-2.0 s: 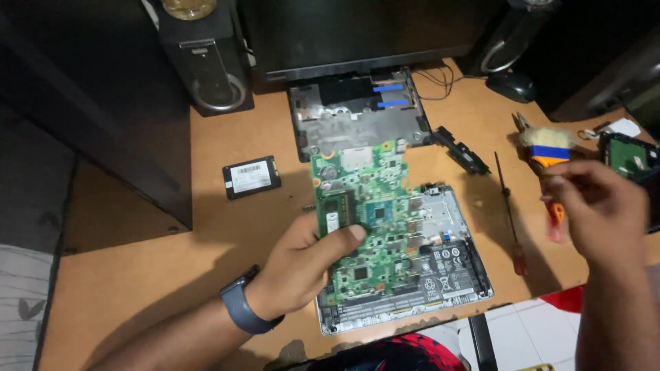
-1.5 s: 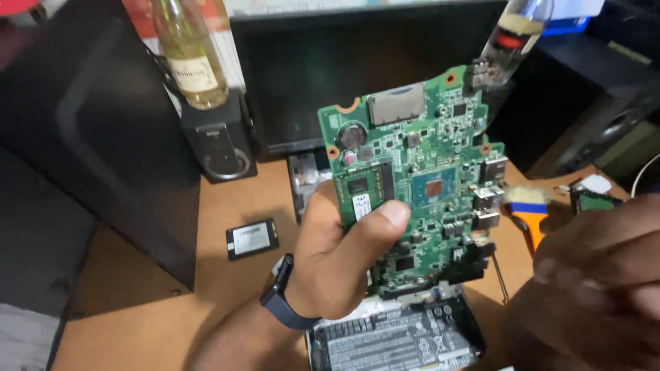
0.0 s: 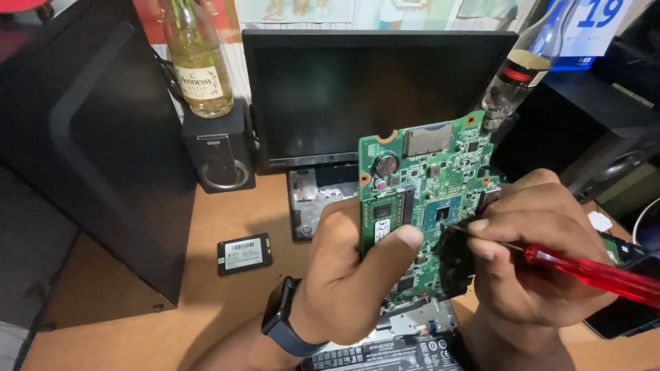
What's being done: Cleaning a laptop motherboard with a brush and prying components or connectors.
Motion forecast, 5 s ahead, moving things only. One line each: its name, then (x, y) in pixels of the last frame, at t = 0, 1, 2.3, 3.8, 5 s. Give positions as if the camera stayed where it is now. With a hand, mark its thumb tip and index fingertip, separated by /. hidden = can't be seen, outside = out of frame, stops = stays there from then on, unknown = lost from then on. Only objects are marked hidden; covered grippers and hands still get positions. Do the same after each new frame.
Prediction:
short red-handled screwdriver: (562, 263) (558, 259) (558, 257) (555, 264) (558, 276)

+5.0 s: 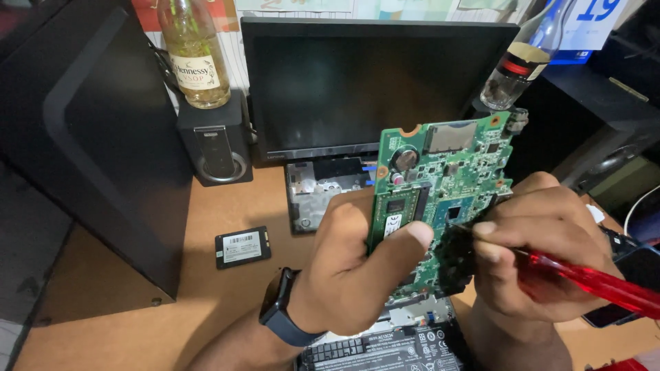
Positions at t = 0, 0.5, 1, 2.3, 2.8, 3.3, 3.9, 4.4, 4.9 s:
short red-handled screwdriver: (565, 268) (563, 264) (564, 265) (542, 239) (509, 230) (553, 234) (545, 235) (574, 260) (641, 258)
left hand: (427, 222)/(387, 262) (426, 220)/(382, 263) (429, 224)/(385, 260) (434, 224)/(391, 246) (419, 207)/(392, 231) (414, 205)/(379, 223) (421, 212)/(394, 231) (418, 215)/(400, 223) (397, 210)/(405, 203)
right hand: (487, 235)/(485, 230) (483, 232)/(482, 229) (488, 238)/(487, 233) (494, 193)/(489, 185) (457, 203)/(473, 157) (510, 194)/(473, 166) (486, 186)/(476, 186) (524, 210)/(491, 185) (631, 190)/(576, 152)

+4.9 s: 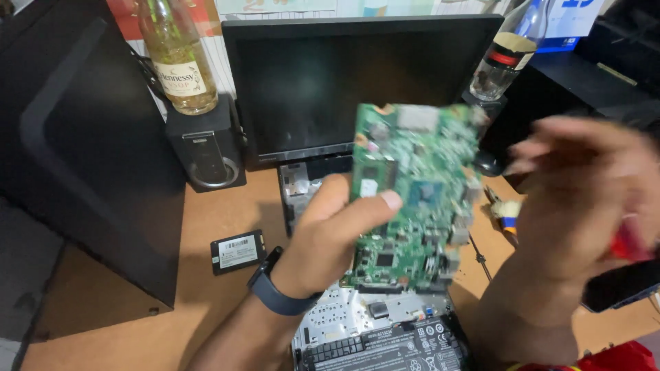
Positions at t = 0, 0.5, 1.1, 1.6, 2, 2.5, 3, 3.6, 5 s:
green laptop motherboard: (412, 196) (219, 130) (273, 134) (435, 191) (436, 180) (416, 172) (405, 173) (398, 178) (395, 172)
short red-handled screwdriver: (627, 239) outside hidden hidden hidden (627, 246) (565, 339) outside outside
orange and blue paintbrush: (508, 218) (508, 218) (527, 242) (632, 228) (632, 215) (633, 174) (573, 233) hidden (431, 351)
left hand: (384, 204)/(392, 196) (140, 143)/(171, 80) (238, 142)/(240, 114) (430, 213)/(422, 225) (437, 214)/(451, 216) (418, 194)/(440, 169) (405, 182)/(415, 169) (391, 169)/(410, 139) (369, 146)/(387, 130)
right hand: (613, 172)/(561, 136) (616, 249)/(603, 211) (524, 262)/(535, 250) outside unknown

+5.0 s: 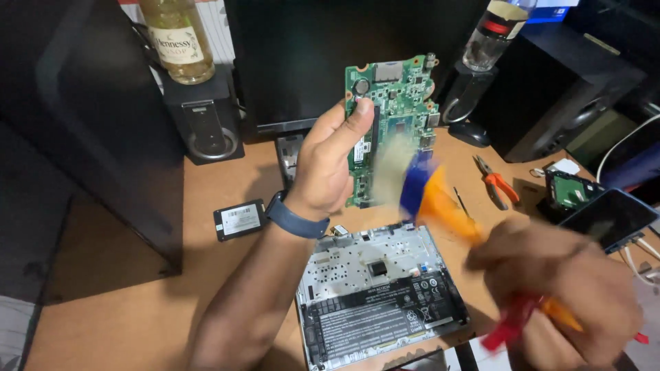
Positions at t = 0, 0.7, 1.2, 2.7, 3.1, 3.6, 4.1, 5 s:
green laptop motherboard: (390, 129) (379, 126) (374, 122) (354, 84) (355, 89) (362, 91) (357, 111) (351, 136)
short red-handled screwdriver: (513, 322) (466, 335) (465, 310) (485, 322) (506, 326) (473, 336) (623, 318) (500, 346)
orange and blue paintbrush: (438, 201) (393, 265) (410, 232) (429, 223) (442, 223) (401, 251) (529, 206) (405, 272)
left hand: (365, 102)/(382, 90) (356, 96)/(374, 81) (348, 94)/(364, 78) (301, 72)/(314, 52) (299, 80)/(312, 63) (308, 77)/(318, 57) (326, 81)/(328, 55) (333, 96)/(338, 64)
right hand: (499, 284)/(482, 297) (474, 320)/(458, 324) (472, 292)/(462, 303) (480, 317)/(475, 300) (494, 329)/(497, 301) (504, 321)/(478, 309) (574, 260)/(585, 290) (502, 317)/(487, 328)

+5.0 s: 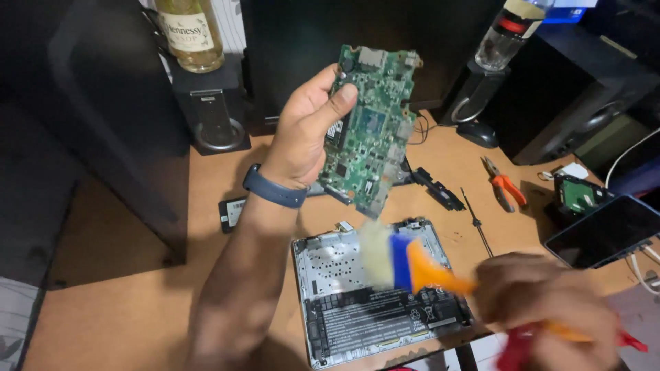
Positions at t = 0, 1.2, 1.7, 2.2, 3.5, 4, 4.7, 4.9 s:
green laptop motherboard: (368, 129) (369, 135) (367, 134) (363, 114) (464, 150) (371, 123) (295, 140) (297, 174)
short red-handled screwdriver: (518, 345) (590, 296) (600, 318) (529, 286) (535, 284) hidden hidden hidden
orange and blue paintbrush: (421, 268) (507, 184) (473, 269) (526, 236) (528, 242) (526, 243) (522, 227) (524, 240)
left hand: (353, 87)/(358, 56) (365, 98)/(382, 70) (364, 99)/(382, 74) (338, 82)/(336, 70) (421, 151)/(410, 146) (337, 138)/(325, 123) (275, 123)/(269, 126) (269, 153)/(263, 165)
right hand: (522, 317)/(504, 327) (565, 244)/(552, 288) (586, 307)/(562, 305) (529, 285)/(527, 281) (538, 289)/(531, 261) (549, 272)/(540, 262) (508, 249)/(508, 242) (515, 253)/(520, 248)

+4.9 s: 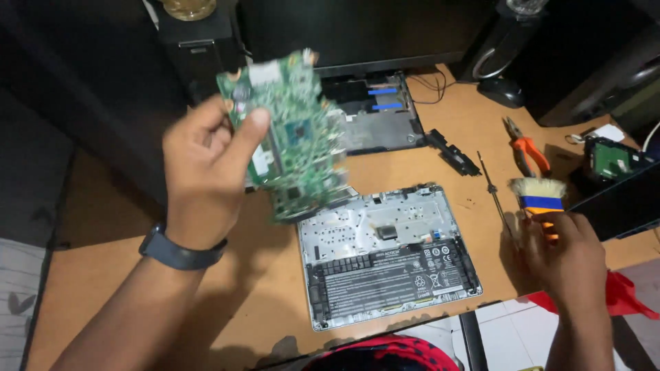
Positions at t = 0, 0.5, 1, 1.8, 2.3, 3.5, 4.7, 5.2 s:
green laptop motherboard: (289, 136) (241, 239) (237, 284) (256, 280) (259, 286) stops
black heatsink plate: (454, 154) (454, 154) (458, 152) (469, 133) (394, 267) (408, 314) (408, 306) (408, 304)
left hand: (259, 112)/(253, 126) (197, 220)/(214, 200) (209, 275)/(211, 263) (241, 257)/(219, 247) (387, 276)/(395, 242) (406, 320)/(416, 286) (415, 308)/(420, 299) (411, 302)/(399, 324)
right hand: (533, 225)/(539, 220) (508, 226)/(506, 217) (456, 163)/(463, 158) (480, 146)/(475, 136) (410, 280)/(411, 276) (429, 326)/(441, 318) (427, 302)/(437, 286) (450, 302)/(434, 278)

